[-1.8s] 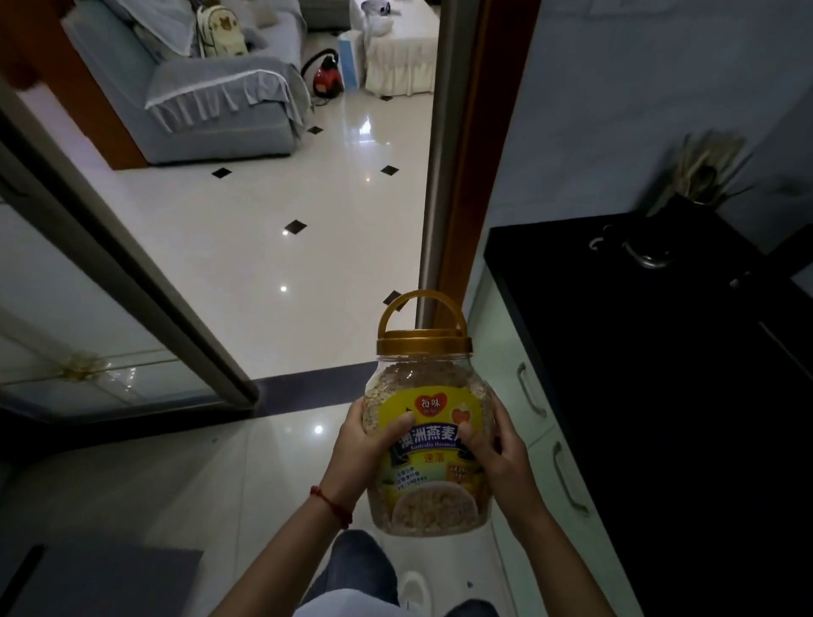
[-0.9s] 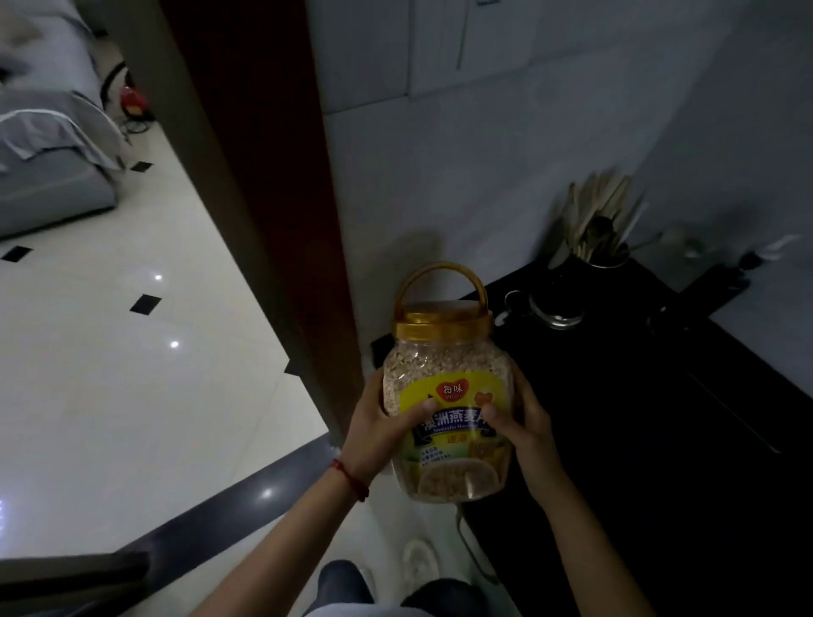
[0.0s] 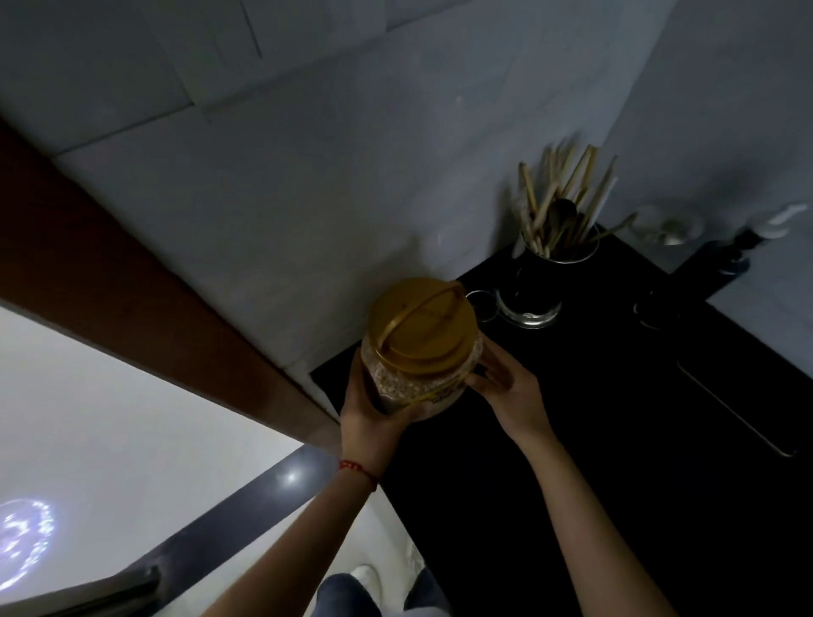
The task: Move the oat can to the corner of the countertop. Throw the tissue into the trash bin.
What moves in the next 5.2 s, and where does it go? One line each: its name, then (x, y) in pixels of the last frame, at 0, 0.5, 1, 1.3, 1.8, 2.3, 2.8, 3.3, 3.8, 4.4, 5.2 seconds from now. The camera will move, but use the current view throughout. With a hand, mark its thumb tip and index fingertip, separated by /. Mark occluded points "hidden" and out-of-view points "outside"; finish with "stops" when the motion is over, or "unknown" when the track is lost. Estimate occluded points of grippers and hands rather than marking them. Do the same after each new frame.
left hand: (438, 401)/(368, 346) (413, 392)/(375, 361) (404, 408)/(385, 386) (404, 479)/(408, 467) outside outside outside unknown
right hand: (461, 378)/(471, 337) (454, 360)/(460, 334) (462, 398)/(469, 379) (514, 517)/(515, 498) outside outside unknown

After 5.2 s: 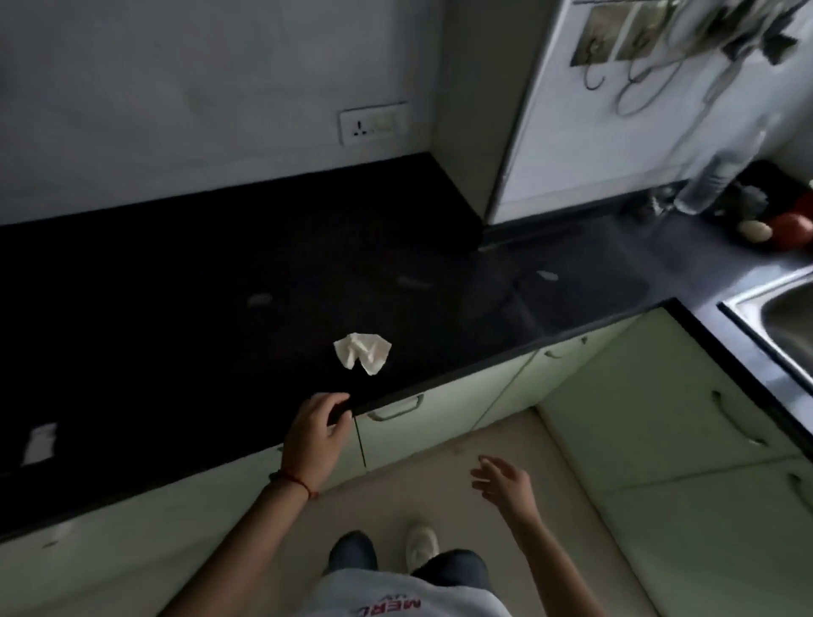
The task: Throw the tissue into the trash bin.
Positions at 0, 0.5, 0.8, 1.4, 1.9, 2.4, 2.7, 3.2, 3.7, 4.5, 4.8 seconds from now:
crumpled white tissue: (363, 351) (363, 351) (360, 350) (501, 426) outside outside outside outside outside outside outside
left hand: (347, 412)/(347, 398) (310, 411)/(290, 396) (309, 417)/(291, 393) (386, 422)/(390, 400) (559, 587)/(553, 559) outside outside outside outside outside outside
right hand: (483, 463)/(476, 464) (372, 341)/(378, 321) (367, 350)/(370, 342) (505, 425)/(503, 422) outside outside outside outside outside outside outside

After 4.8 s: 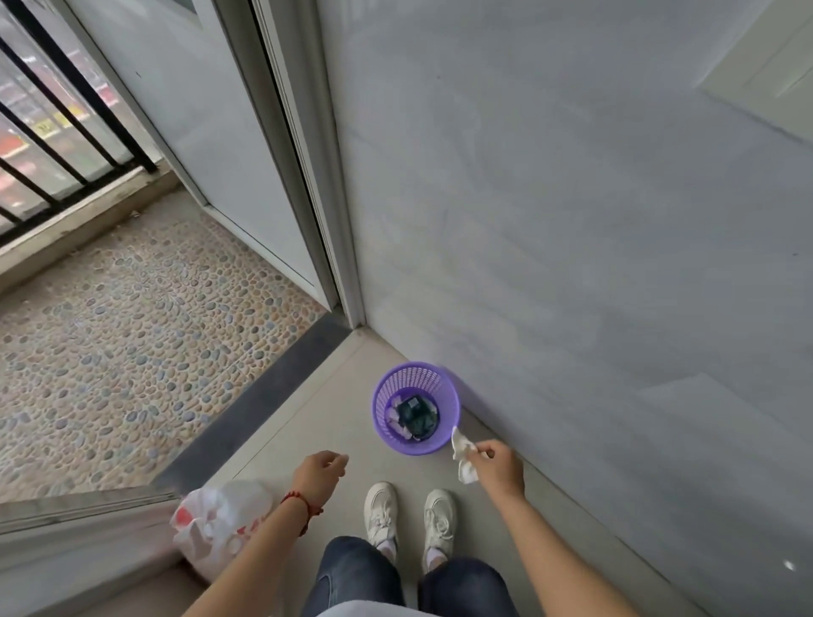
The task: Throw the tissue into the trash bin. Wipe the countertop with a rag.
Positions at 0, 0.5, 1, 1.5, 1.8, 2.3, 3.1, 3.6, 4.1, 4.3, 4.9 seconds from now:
crumpled white tissue: (464, 457) (399, 409) (399, 409) (399, 409) hidden hidden hidden hidden hidden hidden hidden
left hand: (342, 454)/(346, 465) (354, 458)/(358, 467) (415, 470)/(408, 480) outside outside outside outside outside unknown
right hand: (468, 448)/(471, 453) (463, 435)/(472, 433) (595, 607)/(588, 606) outside outside outside outside unknown

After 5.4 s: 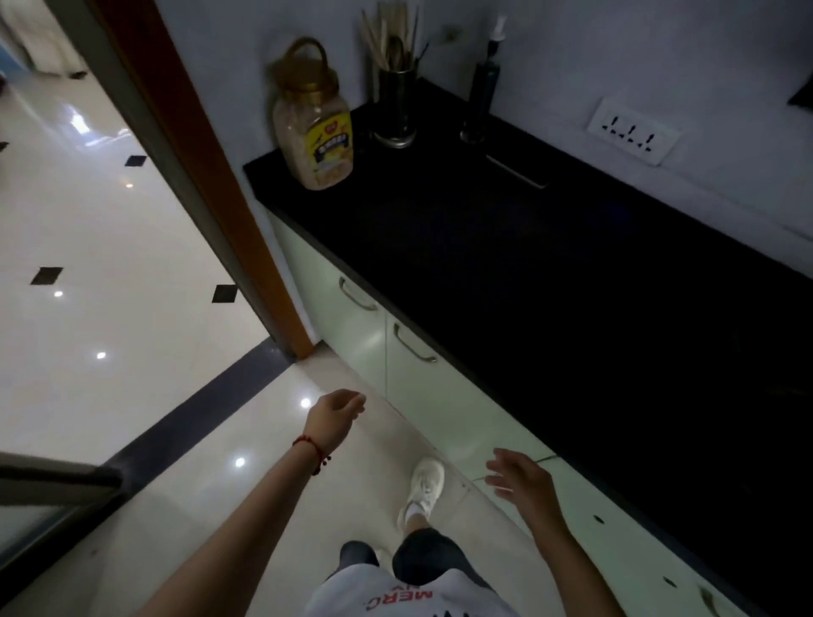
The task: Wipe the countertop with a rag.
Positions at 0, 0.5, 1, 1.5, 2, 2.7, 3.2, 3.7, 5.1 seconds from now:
blue rag: (612, 221) (612, 221) (612, 221) (599, 229) (589, 298) outside outside outside hidden
left hand: (360, 396)/(364, 400) (424, 280)/(423, 276) (441, 258)/(425, 266) (434, 273)/(423, 269) (430, 292)/(438, 272) (565, 541)/(574, 548) outside outside outside
right hand: (496, 460)/(490, 454) (582, 276)/(577, 276) (622, 220)/(648, 232) (594, 217)/(615, 235) (591, 294)/(609, 313) outside outside outside unknown

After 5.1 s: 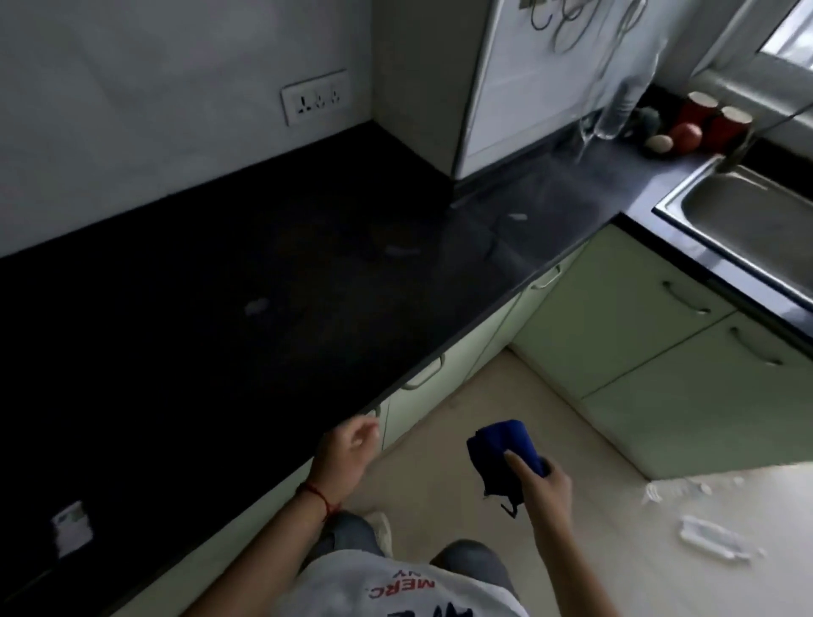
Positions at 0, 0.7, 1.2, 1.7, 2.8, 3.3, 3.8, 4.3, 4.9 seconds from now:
blue rag: (503, 459) (328, 310) (272, 282) (244, 290) (428, 255) (403, 253) (395, 233) (448, 246) (531, 214)
left hand: (376, 431)/(382, 427) (272, 378)/(253, 394) (267, 386)/(252, 398) (278, 401)/(254, 399) (392, 339)/(379, 319) (403, 318)/(388, 313) (404, 323)/(390, 315) (406, 320)/(392, 317) (505, 283)/(491, 274)
right hand: (501, 455)/(510, 457) (327, 314)/(332, 294) (279, 300)/(265, 276) (248, 314)/(233, 294) (428, 276)/(425, 254) (417, 276)/(403, 257) (402, 250)/(390, 232) (457, 268)/(447, 246) (533, 229)/(528, 212)

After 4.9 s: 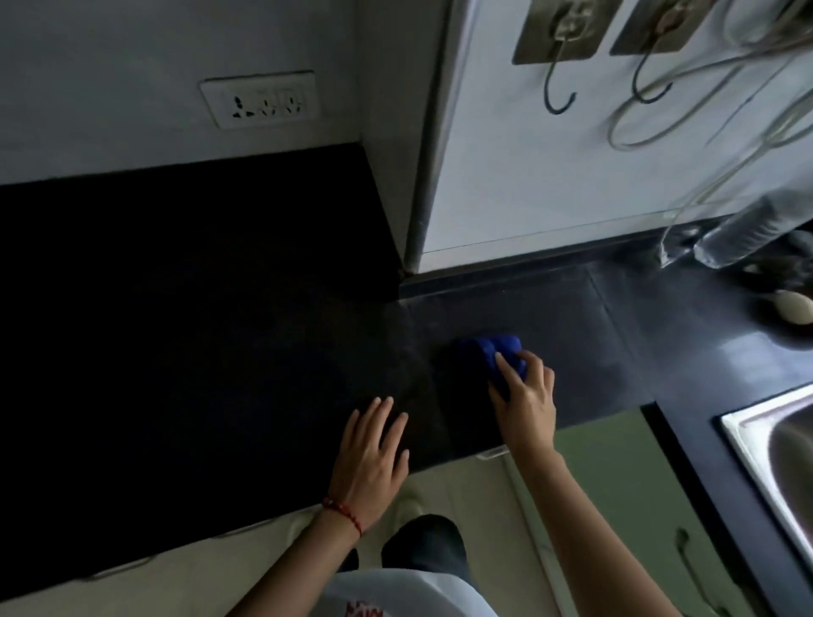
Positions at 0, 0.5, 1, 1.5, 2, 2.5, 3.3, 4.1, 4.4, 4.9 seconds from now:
blue rag: (499, 359) (489, 333) (462, 370) (393, 448) outside outside outside outside hidden hidden
left hand: (401, 453)/(399, 423) (406, 438)/(396, 419) (404, 448)/(393, 421) (240, 563)/(248, 541) outside outside outside unknown
right hand: (491, 384)/(498, 354) (486, 371)/(487, 339) (466, 410)/(465, 377) (400, 488)/(393, 451) outside outside outside outside unknown

